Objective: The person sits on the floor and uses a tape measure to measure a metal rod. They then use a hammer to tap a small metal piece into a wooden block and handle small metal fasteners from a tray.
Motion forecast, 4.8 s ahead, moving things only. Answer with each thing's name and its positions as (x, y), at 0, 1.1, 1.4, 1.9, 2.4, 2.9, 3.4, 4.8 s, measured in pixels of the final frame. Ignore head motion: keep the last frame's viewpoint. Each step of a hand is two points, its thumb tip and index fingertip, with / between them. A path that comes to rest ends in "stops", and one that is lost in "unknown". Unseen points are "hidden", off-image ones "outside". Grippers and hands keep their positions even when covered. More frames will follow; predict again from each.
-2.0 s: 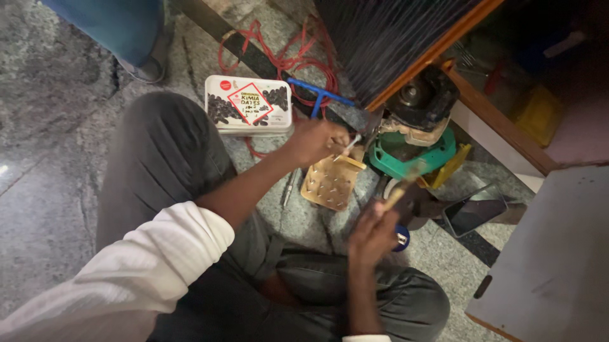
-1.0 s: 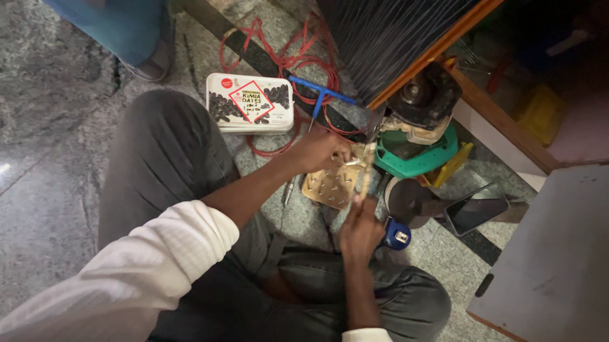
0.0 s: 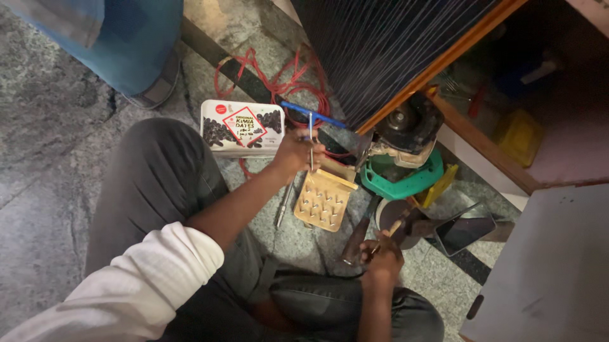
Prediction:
small wooden-handled hammer: (394, 229) (395, 224) (396, 225) (397, 232) (376, 229) (376, 226) (379, 219) (379, 219)
thin metal rod: (311, 141) (339, 193) (332, 188) stops
left hand: (315, 142)/(316, 135) (328, 187)/(330, 186) (332, 180)/(328, 181) (305, 171)/(304, 165) (302, 164)/(300, 164) (302, 161)/(300, 160) (308, 164)/(312, 164) (311, 181)/(316, 168)
right hand: (385, 235)/(379, 230) (385, 230)/(381, 226) (388, 232)/(382, 229) (389, 232)/(383, 237) (366, 240)/(370, 245) (371, 246)/(373, 246) (359, 238)/(367, 246) (397, 181)/(406, 185)

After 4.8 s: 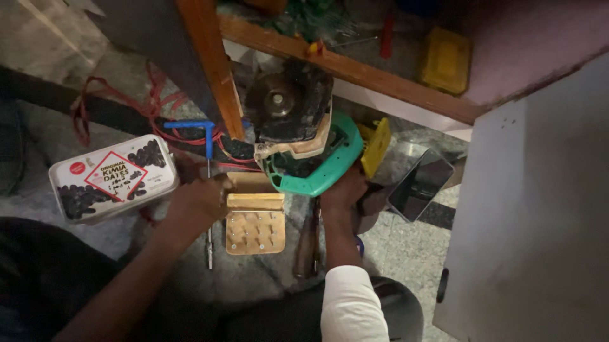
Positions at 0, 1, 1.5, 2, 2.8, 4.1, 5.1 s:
small metal screw: hidden hidden (277, 243) (280, 242) (291, 233) (281, 228) (287, 239)
left hand: (225, 205)/(227, 187) (218, 195)/(218, 187) (245, 241)/(254, 223) (265, 247)/(271, 237) (255, 205)/(260, 201) (267, 226)/(271, 221) (240, 205)/(249, 189)
right hand: (327, 160)/(340, 159) (349, 187)/(334, 181) (291, 246)/(288, 236) (287, 248)/(285, 236) (294, 241)/(296, 229) (290, 240)/(292, 229) (293, 241)/(291, 236)

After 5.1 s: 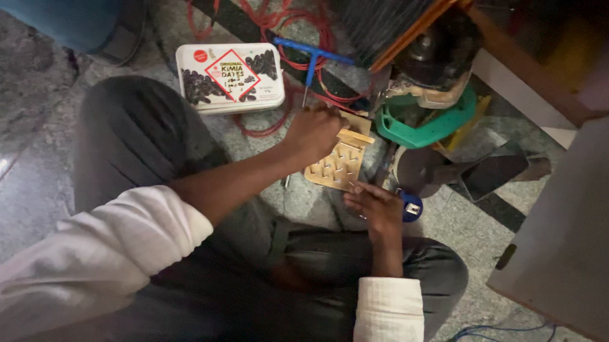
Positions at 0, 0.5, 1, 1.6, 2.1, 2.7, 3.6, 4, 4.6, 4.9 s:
left hand: (331, 138)/(344, 127) (333, 131)/(335, 126) (334, 132)/(335, 128) (335, 130)/(333, 128) (331, 130)/(332, 128) (334, 130)/(332, 126) (337, 125)/(333, 119) (337, 126)/(337, 108) (335, 130)/(336, 114) (341, 135)/(346, 113)
right hand: (360, 189)/(357, 185) (355, 186)/(352, 187) (352, 185)/(350, 187) (349, 184)/(350, 179) (353, 187)/(349, 179) (351, 185)/(349, 182) (432, 203)/(426, 198) (422, 196)/(416, 190) (419, 193)/(411, 189) (418, 194)/(410, 189)

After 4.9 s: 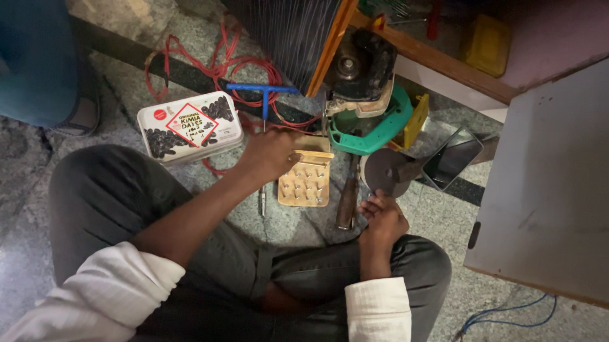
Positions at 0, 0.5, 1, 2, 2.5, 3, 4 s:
left hand: (297, 159)/(298, 139) (294, 158)/(294, 130) (296, 154)/(303, 137) (310, 158)/(313, 147) (314, 158)/(318, 146) stops
right hand: (386, 197)/(379, 194) (391, 201)/(383, 197) (390, 201)/(380, 197) (401, 138)/(403, 146) (410, 144)/(425, 131) (414, 126)/(411, 121) (389, 129)/(391, 128)

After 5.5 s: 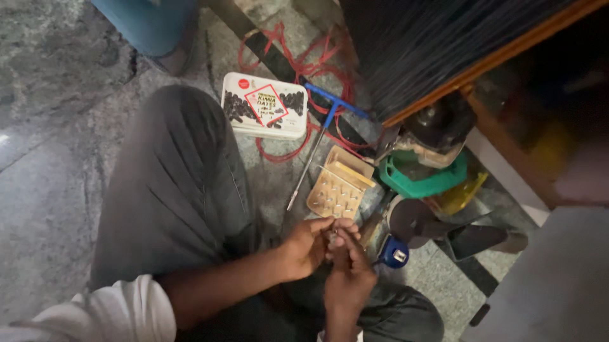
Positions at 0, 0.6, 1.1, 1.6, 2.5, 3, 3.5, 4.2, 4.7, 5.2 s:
small metal washers and nuts: (333, 235) (332, 228) (330, 228) (329, 248) (322, 219) (315, 221) (314, 219) hidden hidden (343, 222)
left hand: (328, 218)/(346, 225) (330, 212)/(356, 217) (332, 212)/(357, 217) (328, 248)/(333, 246) (328, 218)/(333, 219) (328, 221)/(331, 221) (327, 218)/(330, 219) (285, 194)/(294, 196) (318, 204)/(321, 204) (333, 218)/(339, 213)
right hand: (339, 243)/(340, 232) (346, 242)/(352, 233) (341, 239)/(344, 228) (341, 247)/(340, 240) (338, 216)/(343, 214) (355, 210)/(360, 211) (355, 211)/(357, 207) (343, 232)/(345, 229) (317, 223)/(319, 222) (353, 226)/(356, 218)

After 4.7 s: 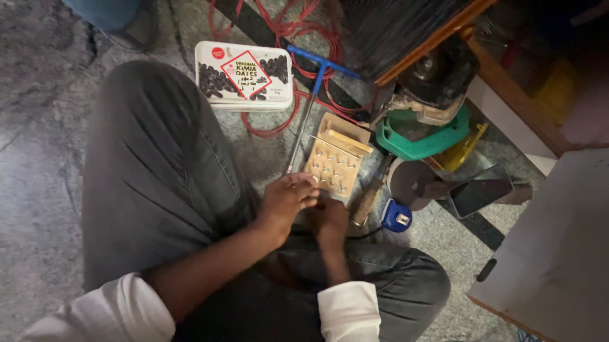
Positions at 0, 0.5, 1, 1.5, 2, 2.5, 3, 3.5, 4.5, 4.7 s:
left hand: (310, 183)/(314, 183) (327, 197)/(333, 190) (330, 197)/(335, 194) (342, 212)/(337, 218) (326, 199)/(329, 199) (323, 190)/(325, 205) (322, 190)/(330, 202) (322, 190)/(329, 204) (324, 198)/(326, 206) (324, 195)/(326, 207)
right hand: (312, 201)/(314, 200) (349, 202)/(351, 194) (346, 207)/(348, 201) (344, 221)/(348, 215) (355, 186)/(357, 179) (349, 184)/(353, 180) (349, 186)/(351, 179) (350, 185)/(350, 183) (361, 177)/(365, 173) (356, 171)/(360, 175)

